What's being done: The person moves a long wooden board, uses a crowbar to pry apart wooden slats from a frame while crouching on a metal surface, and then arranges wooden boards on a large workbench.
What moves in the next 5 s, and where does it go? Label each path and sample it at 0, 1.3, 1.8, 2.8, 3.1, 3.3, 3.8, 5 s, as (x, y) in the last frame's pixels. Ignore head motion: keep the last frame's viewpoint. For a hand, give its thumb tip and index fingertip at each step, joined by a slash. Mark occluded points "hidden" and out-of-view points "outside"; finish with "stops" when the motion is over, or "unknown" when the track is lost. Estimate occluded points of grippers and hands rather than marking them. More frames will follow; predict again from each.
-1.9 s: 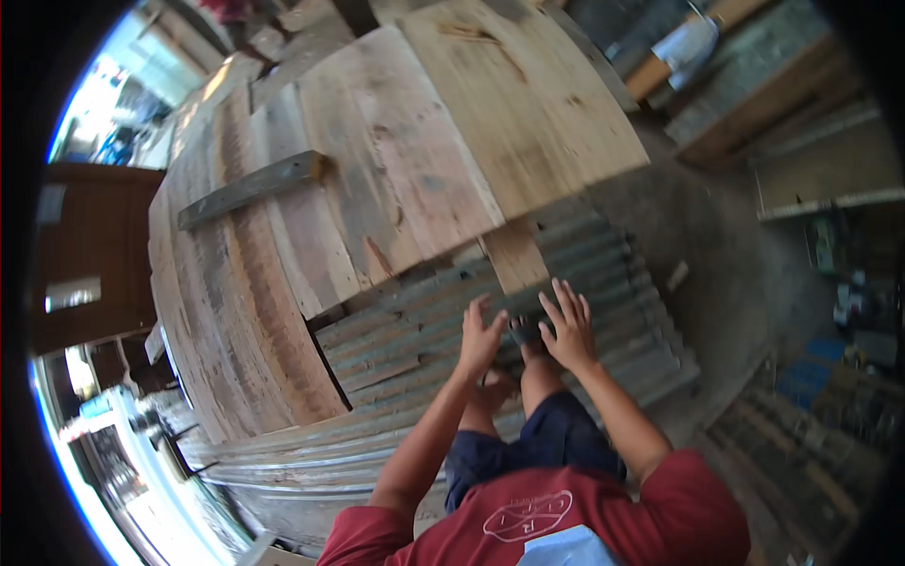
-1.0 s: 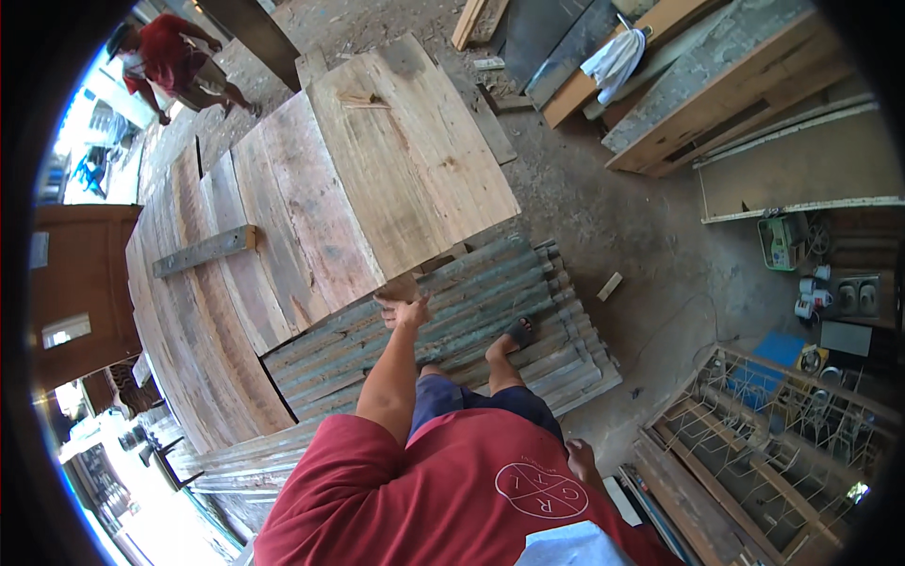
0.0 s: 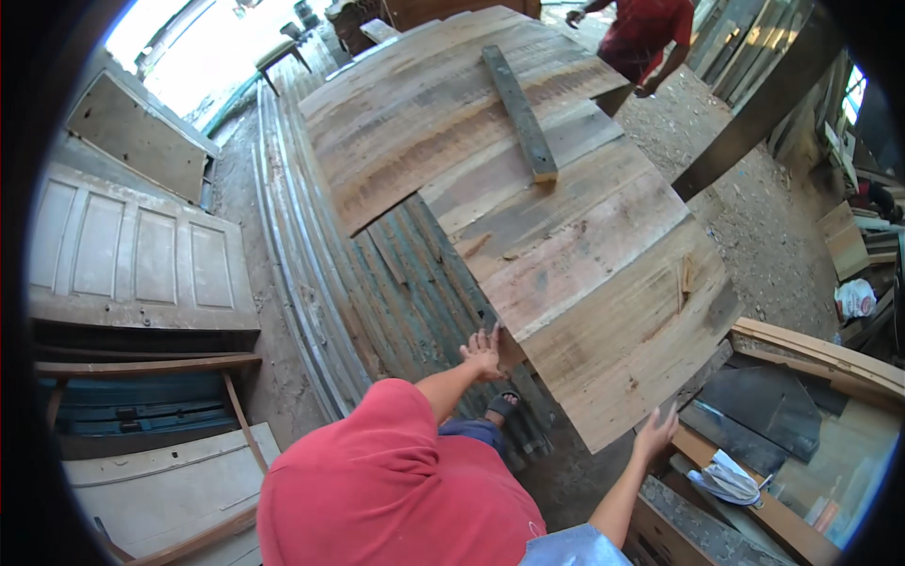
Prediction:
large wooden plank panel: (516, 191) (516, 191) (516, 191) (516, 191) (516, 191) (516, 191) (541, 217) (522, 198)
left hand: (504, 379)/(494, 324) (556, 501)/(538, 496) (560, 506)/(546, 505) (532, 524)/(532, 522) (524, 505)/(520, 501) (543, 493)/(537, 489) (621, 428)/(624, 415) (599, 431)/(598, 420)
right hand: (658, 409)/(676, 403) (671, 399)/(676, 380) (664, 400)/(673, 377) (667, 388)/(678, 361) (696, 359)/(704, 346) (689, 360)/(677, 360) (687, 366)/(677, 370) (669, 380)/(647, 387)

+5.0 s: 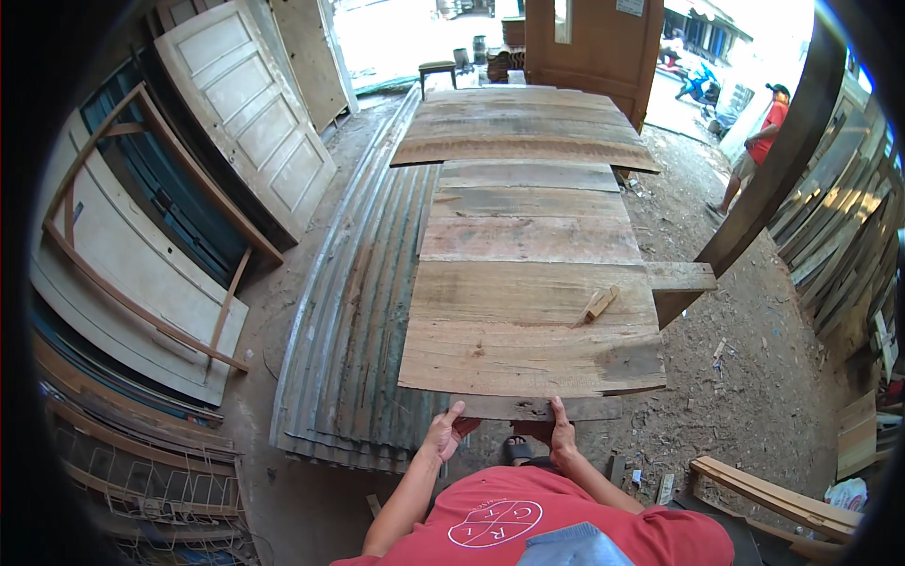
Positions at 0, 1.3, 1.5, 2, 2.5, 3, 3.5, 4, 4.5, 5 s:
large wooden plank panel: (526, 219) (527, 241) (528, 243) (531, 247) (536, 246) (547, 247) (543, 242) (543, 234) (547, 232) (535, 222)
left hand: (459, 404)/(469, 404) (452, 383)/(459, 384) (451, 384)/(454, 386) (494, 365)/(473, 345) (511, 344)/(492, 322) (506, 342)/(487, 324) (502, 342)/(485, 325) (502, 343)/(487, 326) (490, 371)/(477, 345) (434, 404)/(404, 399)
right hand: (557, 397)/(538, 406) (563, 404)/(543, 412) (559, 406)/(536, 416) (553, 413)/(543, 426) (551, 412)/(540, 422) (546, 414)/(532, 426) (546, 413)/(528, 433) (546, 413)/(529, 430) (546, 411)/(526, 432) (547, 410)/(520, 424)

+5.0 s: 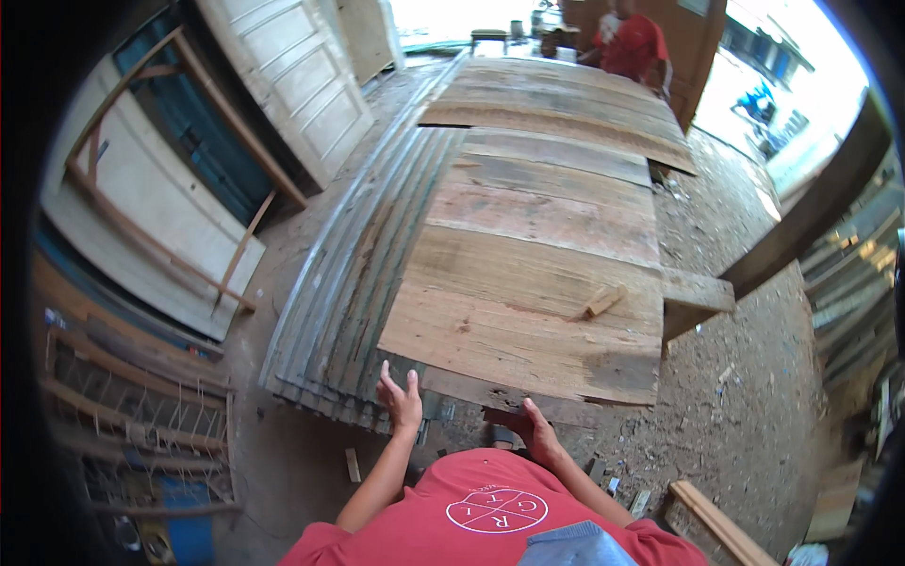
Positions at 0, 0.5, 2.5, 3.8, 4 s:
large wooden plank panel: (549, 201) (533, 196) (435, 211) (318, 205) (303, 205)
left hand: (413, 374)/(384, 362) (456, 403)/(471, 408) (408, 422)/(425, 431) (301, 389)/(322, 400) (287, 381)/(307, 393)
right hand: (527, 402)/(498, 410) (533, 393)/(506, 399) (439, 429)/(422, 424) (314, 398)/(323, 398) (296, 387)/(304, 388)

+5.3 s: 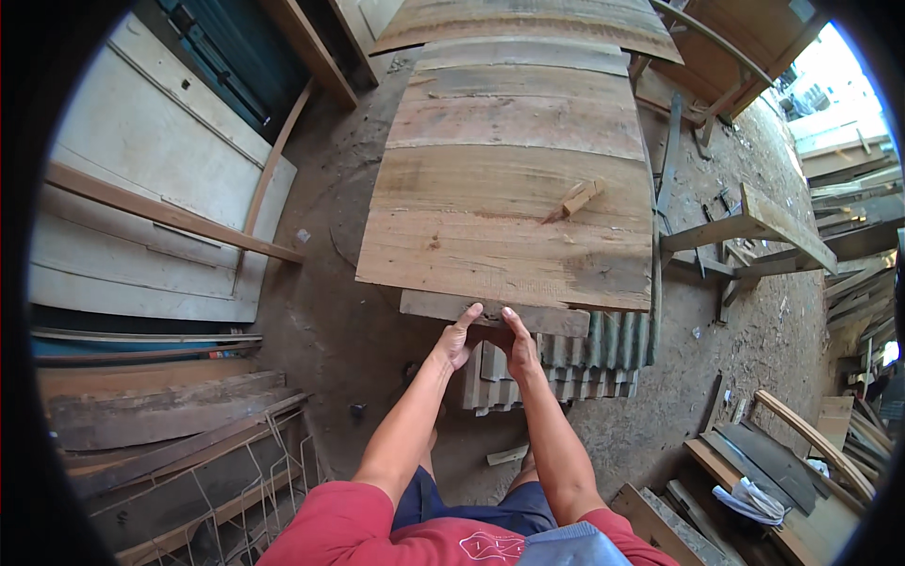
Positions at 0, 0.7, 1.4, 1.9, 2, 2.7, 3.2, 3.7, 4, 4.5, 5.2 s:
large wooden plank panel: (516, 120) (509, 128) (507, 146) (481, 164) (484, 165) (464, 197) (475, 162) (482, 158) (480, 155) (485, 144) (485, 144)
left hand: (479, 307)/(489, 313) (469, 311)/(475, 315) (451, 329)/(452, 331) (429, 339)/(439, 339) (424, 338)/(433, 338) (420, 336)/(421, 335) (419, 340)/(418, 346) (418, 338)/(417, 346) (416, 336)/(418, 342) (385, 380)/(381, 382) (498, 421)/(489, 406)
right hand: (508, 311)/(494, 311) (493, 314)/(479, 316) (474, 331)/(472, 334) (477, 366)/(463, 367) (502, 395)/(495, 400) (479, 357)/(482, 360) (482, 359)/(487, 366) (483, 355)/(489, 358) (484, 355)/(492, 361) (564, 437)/(567, 440) (655, 444)/(651, 444)

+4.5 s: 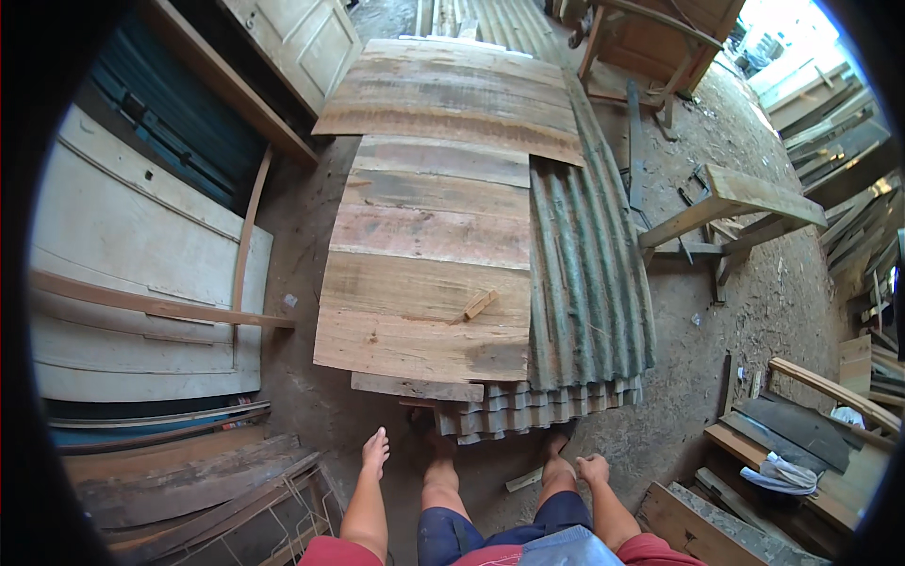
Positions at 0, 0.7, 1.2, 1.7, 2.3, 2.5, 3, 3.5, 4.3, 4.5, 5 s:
left hand: (383, 430)/(382, 434) (496, 452)/(486, 439) (409, 498)/(397, 505) (472, 477)/(463, 474) (546, 515)/(530, 510) (576, 491)/(561, 485) (678, 427)/(666, 420) (709, 396)/(698, 393) (758, 323)/(748, 323) (766, 310)/(755, 306) (833, 266)/(828, 265)
right hand: (577, 460)/(583, 463) (675, 445)/(671, 446) (578, 551)/(573, 555) (606, 542)/(603, 540) (673, 544)/(665, 544) (708, 518)/(710, 508) (833, 427)/(848, 412) (840, 379)/(849, 367) (838, 345)/(844, 339) (818, 368)/(821, 365) (803, 375)/(799, 377)

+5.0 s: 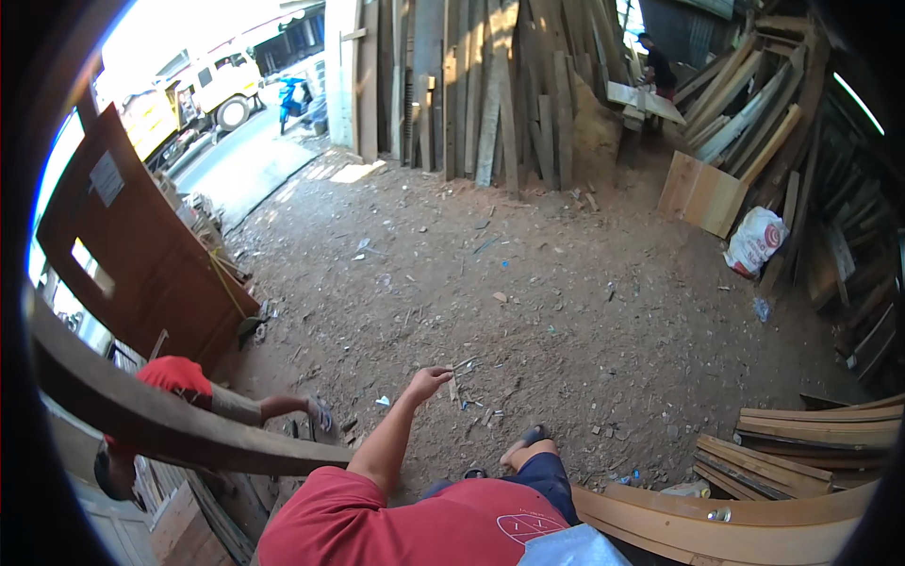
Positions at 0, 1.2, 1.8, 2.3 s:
left hand: (452, 375)/(450, 372) (524, 323)/(512, 327) (669, 261)/(666, 263) (676, 300)/(664, 300)
right hand: (562, 515)/(562, 514) (646, 366)/(647, 368) (657, 398)/(653, 402) (764, 366)/(763, 368)

